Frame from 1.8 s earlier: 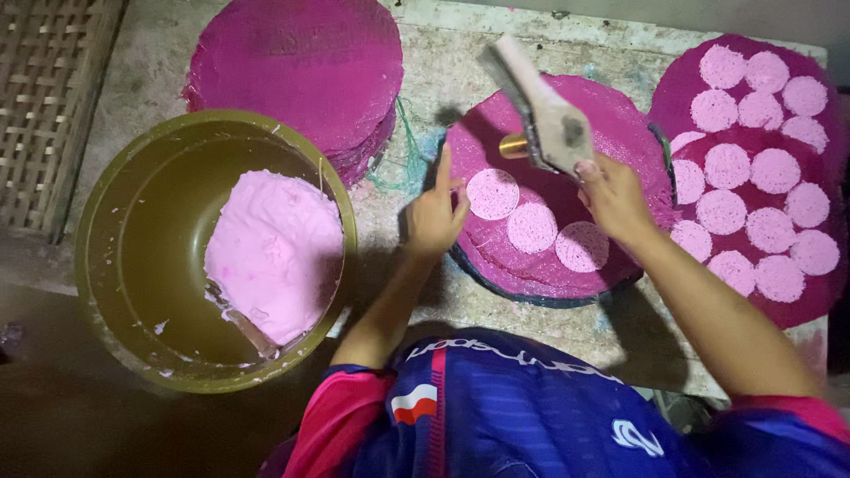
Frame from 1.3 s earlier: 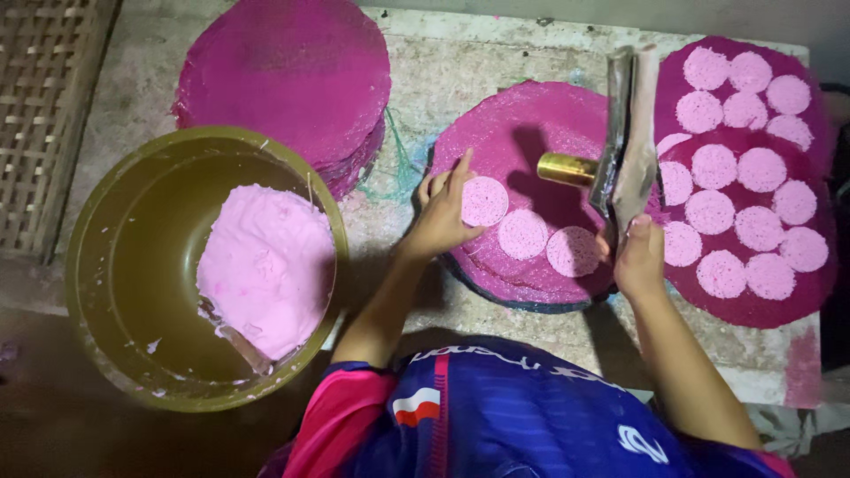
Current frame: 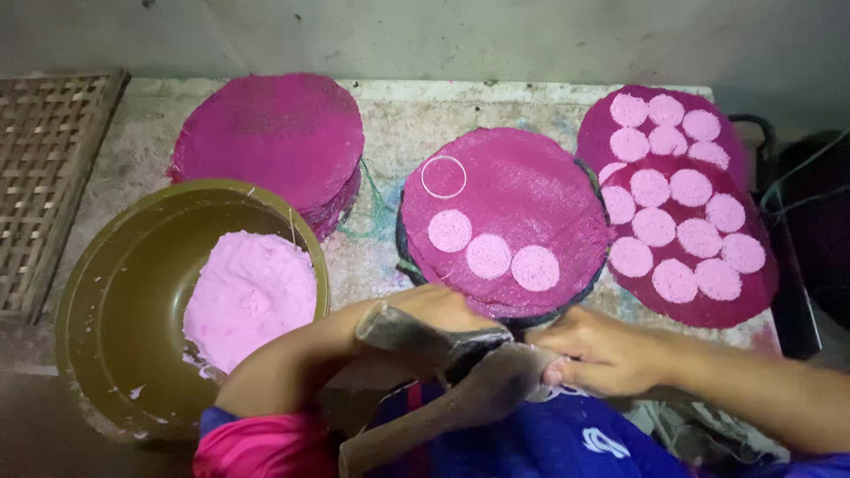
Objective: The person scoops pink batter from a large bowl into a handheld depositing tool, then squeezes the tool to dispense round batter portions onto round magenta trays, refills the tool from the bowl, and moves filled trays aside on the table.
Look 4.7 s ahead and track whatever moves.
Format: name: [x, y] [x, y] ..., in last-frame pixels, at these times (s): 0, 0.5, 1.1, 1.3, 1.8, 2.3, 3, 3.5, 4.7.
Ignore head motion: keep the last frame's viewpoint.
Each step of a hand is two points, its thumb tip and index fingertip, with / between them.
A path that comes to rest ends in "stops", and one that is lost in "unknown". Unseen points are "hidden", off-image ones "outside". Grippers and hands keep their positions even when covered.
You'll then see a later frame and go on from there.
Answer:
wooden batter press with brass nozzle: [465, 365] [462, 300] [479, 271] [466, 264] [446, 246] [298, 269] [107, 330] [94, 320] [109, 306]
flat batter spatula: [206, 368] [206, 368] [206, 368] [206, 368] [206, 368] [219, 373] [235, 380] [184, 346] [125, 341]
left hand: [473, 378]/[492, 354] [389, 297]/[425, 290] [471, 316]/[472, 303] [481, 293]/[472, 260] [469, 273]/[429, 217] [339, 277]/[293, 243] [172, 332]/[142, 326] [131, 313]/[122, 312] [137, 304]/[77, 290]
right hand: [550, 379]/[558, 372] [629, 281]/[630, 279] [570, 279]/[576, 226] [542, 297]/[561, 257] [513, 277]/[497, 259] [439, 238]/[399, 214] [232, 375]/[242, 370] [209, 344]/[217, 323] [231, 292]/[223, 298]

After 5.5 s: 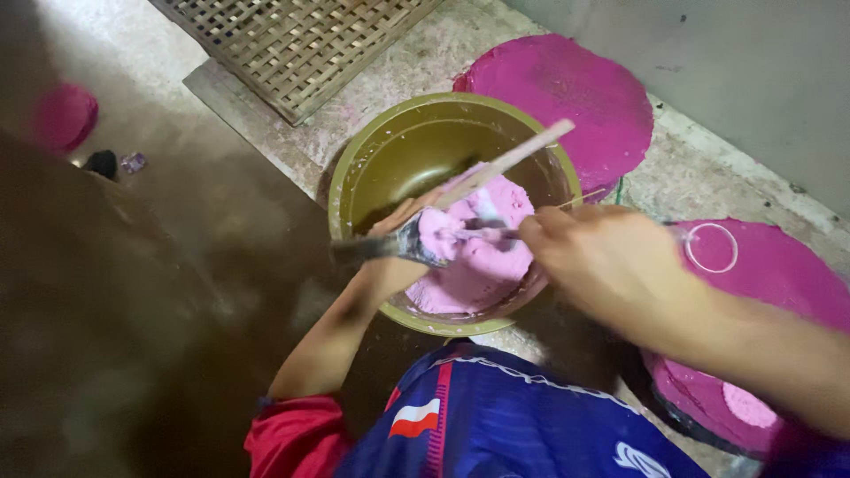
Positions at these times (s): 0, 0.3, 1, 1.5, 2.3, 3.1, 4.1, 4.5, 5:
wooden batter press with brass nozzle: [432, 223] [436, 228] [402, 190] [426, 199] [404, 161] [576, 327] outside outside outside
white ring mold: [711, 247] [711, 247] [711, 247] [711, 247] [711, 247] [711, 247] [711, 247] [711, 247] [665, 309]
flat batter spatula: [489, 234] [487, 236] [507, 215] [488, 218] [460, 223] hidden [438, 283] stops
round magenta tray: [757, 325] [757, 325] [757, 325] [757, 325] [757, 325] [757, 325] [756, 349] [746, 342] [767, 338]
left hand: [446, 240]/[445, 212] [446, 241]/[457, 216] [433, 219]/[430, 192] [435, 213]/[424, 178] [417, 185]/[402, 147] [545, 332]/[559, 315] [690, 249]/[678, 252] [638, 330]/[633, 330] [653, 338]/[675, 271]
right hand: [564, 260]/[541, 233] [522, 259]/[513, 242] [554, 238]/[540, 215] [530, 237]/[522, 222] [482, 243]/[473, 216] [701, 380]/[692, 323] outside/[809, 464] outside/[807, 445] outside/[805, 461]

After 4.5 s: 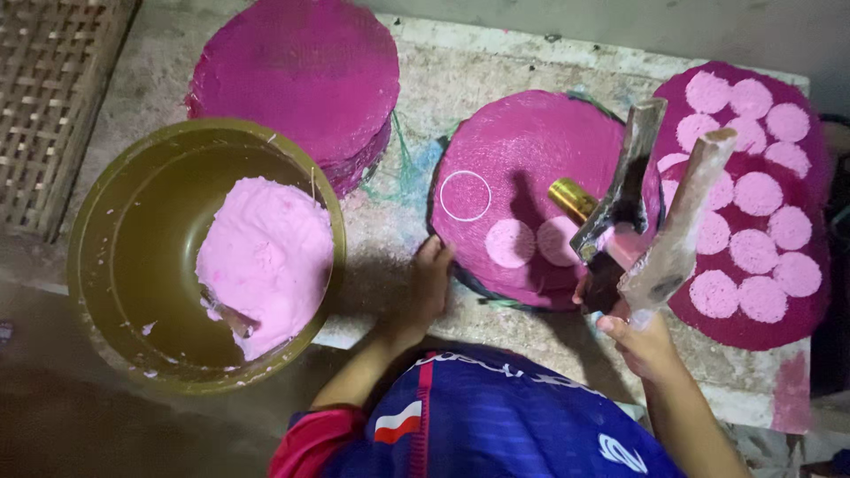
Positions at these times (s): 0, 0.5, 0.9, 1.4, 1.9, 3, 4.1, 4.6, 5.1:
wooden batter press with brass nozzle: [635, 239] [630, 256] [600, 242] [509, 199] [482, 197] [486, 185] [612, 189] [514, 183] [468, 148]
white ring mold: [465, 195] [461, 210] [473, 218] [462, 222] [462, 222] [462, 222] [469, 167] stops
left hand: [456, 240]/[460, 238] [464, 242]/[442, 173] [482, 244]/[448, 167] [399, 126]/[427, 128] [391, 138]/[405, 141] [394, 118]/[412, 125] [475, 199]/[455, 127] [414, 100]/[462, 90] [365, 86]/[395, 105]
right hand: [602, 321]/[597, 270] [595, 341]/[592, 289] [591, 324]/[578, 289] [559, 204]/[554, 254] [521, 210]/[539, 246] [521, 201]/[539, 234] [672, 237]/[591, 221] [558, 190]/[551, 231] [500, 155]/[522, 180]

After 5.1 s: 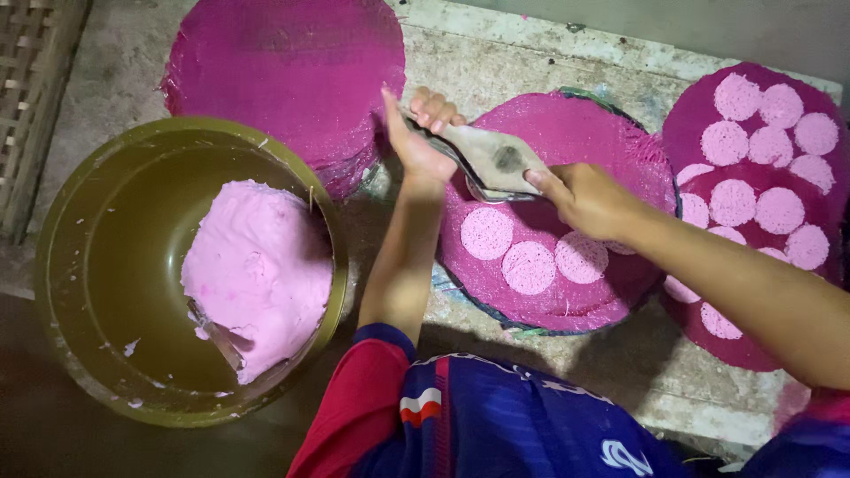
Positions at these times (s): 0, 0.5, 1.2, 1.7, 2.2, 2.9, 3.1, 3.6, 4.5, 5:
wooden batter press with brass nozzle: [494, 162] [501, 141] [539, 129] outside [233, 436] [80, 324] [64, 336] [34, 350] [188, 302] [165, 306]
white ring mold: [489, 186] [489, 186] [494, 180] [489, 162] stops
flat batter spatula: [222, 337] [222, 337] [222, 337] [222, 337] [222, 337] [188, 316] [206, 322] [264, 333] hidden hidden
left hand: [381, 86]/[415, 110] [379, 54]/[415, 83] [507, 201]/[497, 112] [415, 449]/[413, 437] [198, 450]/[226, 432] [118, 319]/[85, 314] [97, 320]/[44, 311] [76, 339]/[15, 333] [217, 301]/[182, 261] [199, 305]/[160, 270]
right hand: [530, 173]/[549, 198] [528, 155]/[548, 160] [600, 182]/[621, 164] outside/[490, 473] [366, 371]/[357, 358] [192, 321]/[205, 301] [223, 306]/[225, 289] [269, 332]/[272, 320] [196, 336]/[181, 315] [190, 338]/[171, 324]

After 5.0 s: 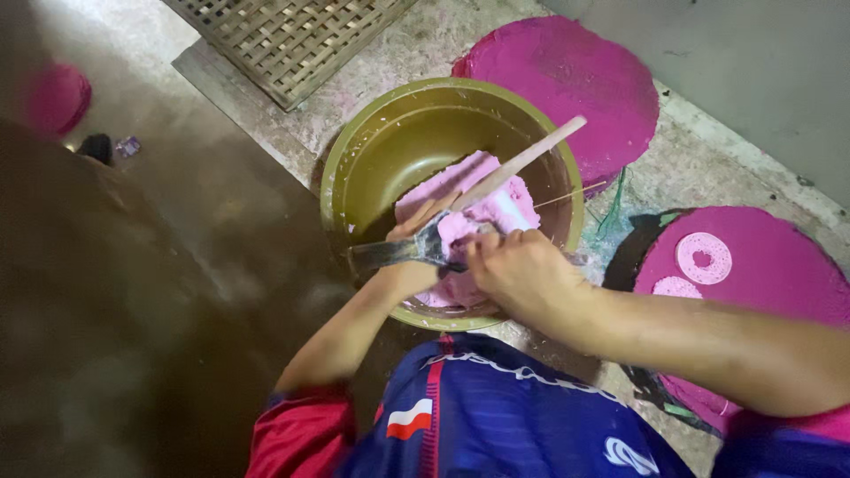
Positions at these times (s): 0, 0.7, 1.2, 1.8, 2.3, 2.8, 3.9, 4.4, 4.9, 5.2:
wooden batter press with brass nozzle: [445, 228] [400, 181] [396, 148] [371, 128] [634, 369] [754, 427] [792, 265] [791, 272] outside outside
white ring mold: [703, 258] [703, 258] [703, 258] [703, 258] [703, 258] [703, 258] [703, 258] [703, 258] [727, 279] [714, 281]
flat batter spatula: hidden [481, 209] [475, 196] [453, 243] [472, 269] stops
left hand: [463, 242]/[468, 201] [426, 186]/[404, 141] [429, 161]/[405, 136] [393, 166]/[391, 148] [621, 375]/[629, 351] [765, 471]/[781, 419] [734, 163]/[752, 172] [718, 199]/[727, 220] [687, 288]/[718, 271] [698, 302]/[713, 245]
right hand: [497, 260]/[490, 243] [545, 241]/[544, 220] [506, 228]/[490, 196] [481, 248]/[465, 204] [811, 477]/[837, 412] outside/[774, 435] [817, 305]/[791, 351] [839, 313]/[783, 336] outside/[801, 347] outside

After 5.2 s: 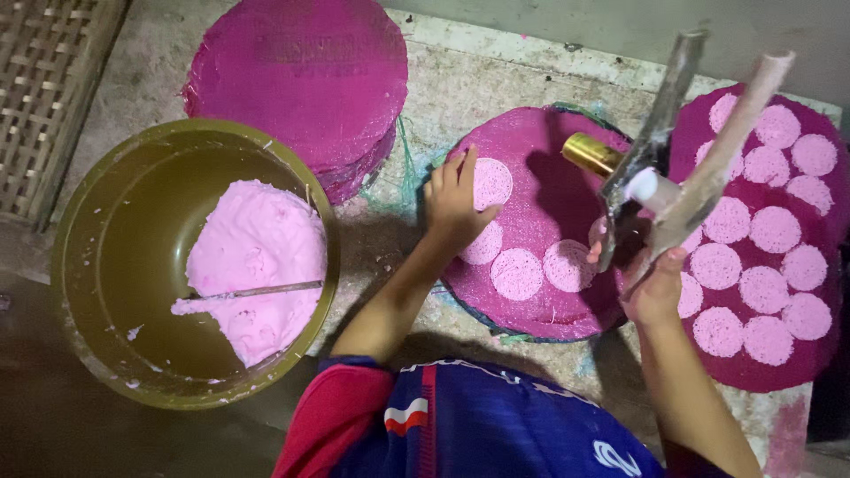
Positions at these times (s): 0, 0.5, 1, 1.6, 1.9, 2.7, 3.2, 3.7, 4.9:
wooden batter press with brass nozzle: [653, 193] [736, 246] [663, 255] [535, 201] [548, 211] [554, 201] [536, 189] [669, 219] [506, 403]
white ring mold: [486, 185] [536, 208] [519, 234] [519, 234] [519, 234] [519, 234] [519, 234] [521, 232] [582, 242]
left hand: [492, 208]/[472, 151] [538, 237]/[534, 171] [526, 249]/[513, 198] [435, 125]/[456, 138] [464, 139]/[475, 149] [472, 125]/[483, 136] [452, 107]/[475, 117] [530, 264]/[521, 193] [511, 386]/[525, 359]
right hand: [687, 257]/[619, 221] [752, 329]/[672, 270] [712, 322]/[642, 274] [574, 227]/[589, 261] [586, 234]/[606, 269] [587, 225]/[605, 250] [572, 218]/[573, 221] [692, 291]/[644, 270] [577, 447]/[596, 385]

